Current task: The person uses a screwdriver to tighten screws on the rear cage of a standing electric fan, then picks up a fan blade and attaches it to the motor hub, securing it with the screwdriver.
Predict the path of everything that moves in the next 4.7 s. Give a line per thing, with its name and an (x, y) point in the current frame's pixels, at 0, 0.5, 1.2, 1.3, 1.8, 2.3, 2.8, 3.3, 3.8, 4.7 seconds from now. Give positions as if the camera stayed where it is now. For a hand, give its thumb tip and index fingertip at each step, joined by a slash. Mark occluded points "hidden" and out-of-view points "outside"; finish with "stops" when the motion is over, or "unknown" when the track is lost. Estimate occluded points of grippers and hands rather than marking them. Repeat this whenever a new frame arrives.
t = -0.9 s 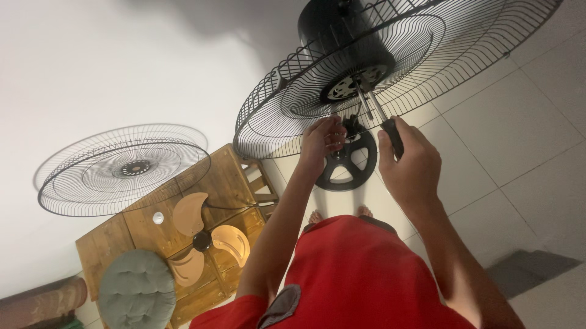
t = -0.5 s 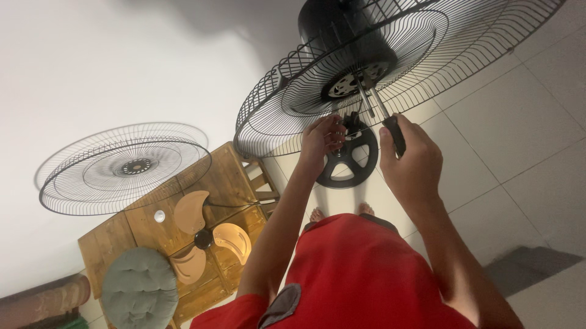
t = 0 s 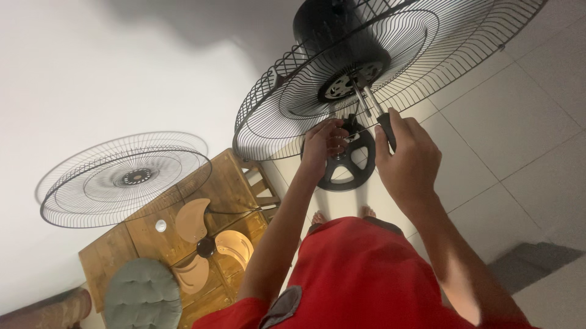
black-handled screwdriver: (381, 114) (404, 116) (421, 122) (424, 123) (418, 124) (378, 151) (309, 253) (278, 264) (236, 251) (246, 247)
orange three-wing fan blade: (206, 247) (206, 247) (206, 247) (206, 247) (206, 247) (206, 247) (206, 247) (206, 247) (206, 247) (171, 239)
left hand: (331, 122)/(341, 123) (349, 130)/(359, 132) (349, 139)/(360, 142) (349, 139)/(360, 142) (342, 143)/(353, 145) (287, 144)/(296, 140) (257, 253)/(264, 251) (215, 296)/(220, 293) (211, 239)/(197, 233) (219, 247)/(202, 241)
right hand: (379, 128)/(390, 112) (400, 129)/(413, 112) (412, 138)/(428, 119) (414, 137)/(428, 120) (409, 137)/(424, 121) (369, 167)/(379, 154) (309, 261)/(315, 266) (282, 275)/(287, 266) (236, 260)/(243, 258) (246, 255)/(252, 255)

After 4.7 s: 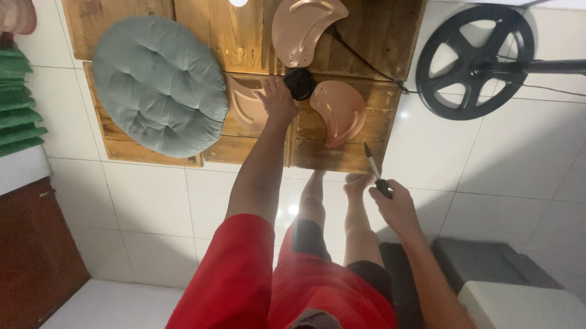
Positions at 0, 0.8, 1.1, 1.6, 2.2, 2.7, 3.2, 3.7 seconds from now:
black-handled screwdriver: (377, 174) (413, 197) (437, 227) (572, 309) outside hidden hidden hidden
orange three-wing fan blade: (299, 83) (327, 140) (348, 219) (408, 303) outside hidden hidden hidden
left hand: (296, 107)/(277, 77) (317, 158)/(306, 135) (338, 240)/(325, 205) (382, 317)/(384, 282) outside unknown
right hand: (372, 189)/(377, 192) (404, 212)/(408, 207) (438, 250)/(445, 234) outside/(563, 317) outside unknown

